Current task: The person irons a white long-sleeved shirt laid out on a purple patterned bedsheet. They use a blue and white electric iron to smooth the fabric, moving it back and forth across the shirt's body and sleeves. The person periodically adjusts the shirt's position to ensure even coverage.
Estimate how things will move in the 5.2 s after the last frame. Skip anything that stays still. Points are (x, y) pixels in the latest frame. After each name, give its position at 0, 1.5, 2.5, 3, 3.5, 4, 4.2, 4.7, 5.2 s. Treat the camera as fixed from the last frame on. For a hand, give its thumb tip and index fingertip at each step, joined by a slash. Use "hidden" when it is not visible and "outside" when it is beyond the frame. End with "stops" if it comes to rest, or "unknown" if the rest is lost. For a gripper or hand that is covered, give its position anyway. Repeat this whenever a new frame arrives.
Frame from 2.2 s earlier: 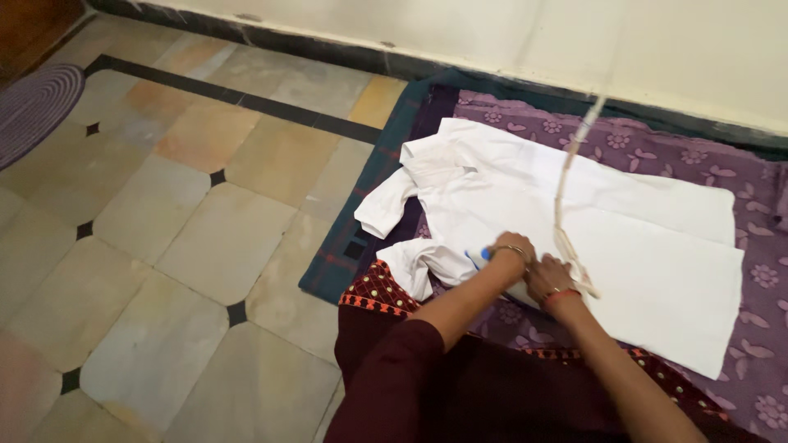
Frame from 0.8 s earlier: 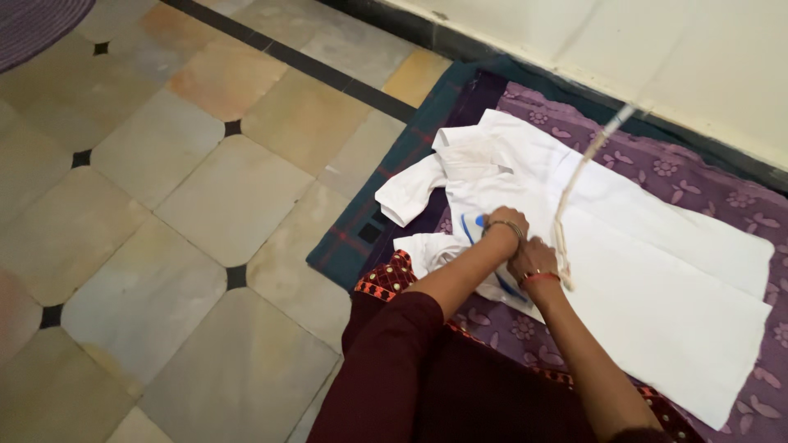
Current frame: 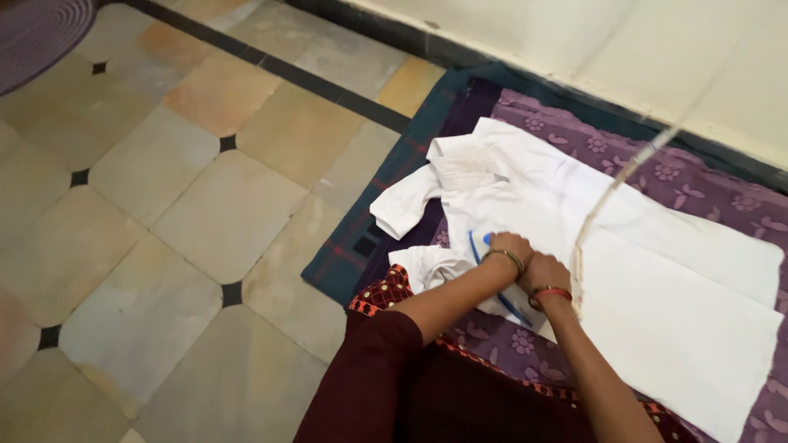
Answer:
blue and white electric iron: (515, 274) (514, 240) (538, 304) (533, 233) (546, 297) (561, 310) (554, 265) (567, 294) (597, 345)
left hand: (521, 256)/(520, 254) (519, 224)/(520, 222) (539, 290)/(538, 287) (535, 216)/(534, 211) (552, 283)/(549, 280) (567, 302)/(563, 296) (558, 258)/(557, 247) (575, 279)/(572, 273) (603, 334)/(600, 330)
right hand: (519, 270)/(531, 270) (519, 231)/(530, 237) (545, 301)/(554, 306) (546, 223)/(551, 224) (561, 293)/(567, 298) (571, 309)/(579, 324) (570, 263)/(575, 265) (581, 290)/(588, 292) (611, 346)/(621, 356)

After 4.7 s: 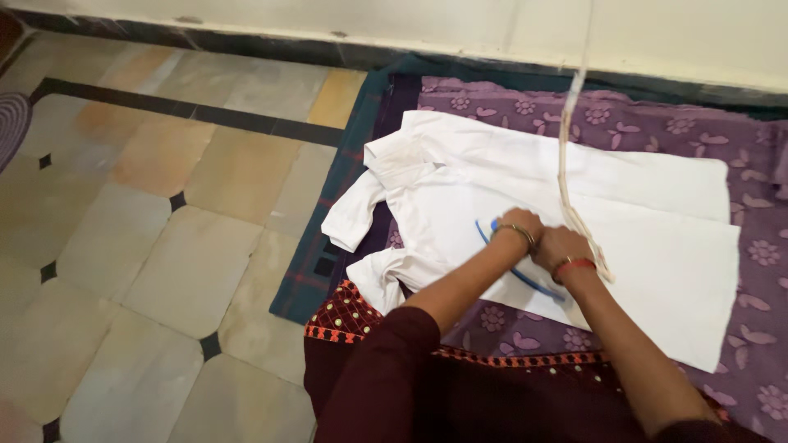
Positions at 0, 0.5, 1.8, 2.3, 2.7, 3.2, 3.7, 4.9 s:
blue and white electric iron: (527, 255) (565, 298) (570, 295) (551, 213) (578, 264) (606, 296) (592, 225) (746, 242)
left hand: (532, 238)/(530, 232) (567, 286)/(565, 282) (571, 282)/(570, 279) (549, 197)/(548, 194) (585, 259)/(579, 247) (610, 288)/(609, 280) (589, 215)/(586, 208) (630, 222)/(637, 195)
right hand: (536, 248)/(544, 248) (576, 296)/(588, 302) (582, 291)/(589, 291) (561, 205)/(568, 206) (589, 257)/(597, 258) (620, 293)/(629, 293) (602, 219)/(611, 220) (746, 233)/(787, 228)

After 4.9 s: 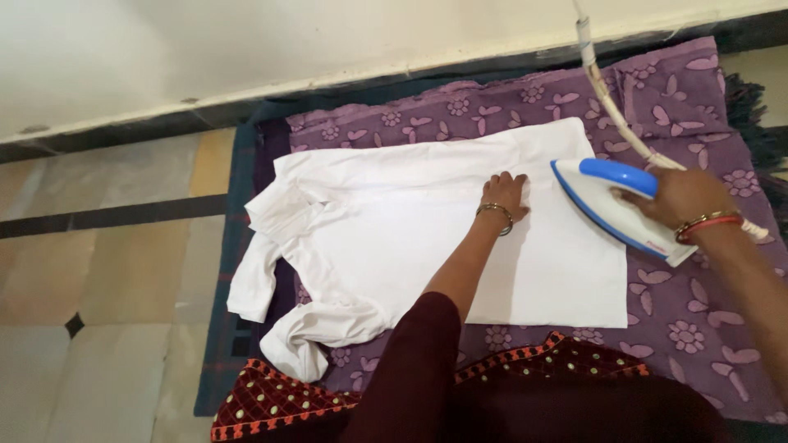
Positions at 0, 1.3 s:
blue and white electric iron: (619, 207) (448, 234)
white long-sleeved shirt: (443, 234) (462, 254)
left hand: (523, 211)/(522, 183) (464, 319)/(480, 304)
right hand: (614, 200)/(650, 182) (437, 238)/(458, 225)

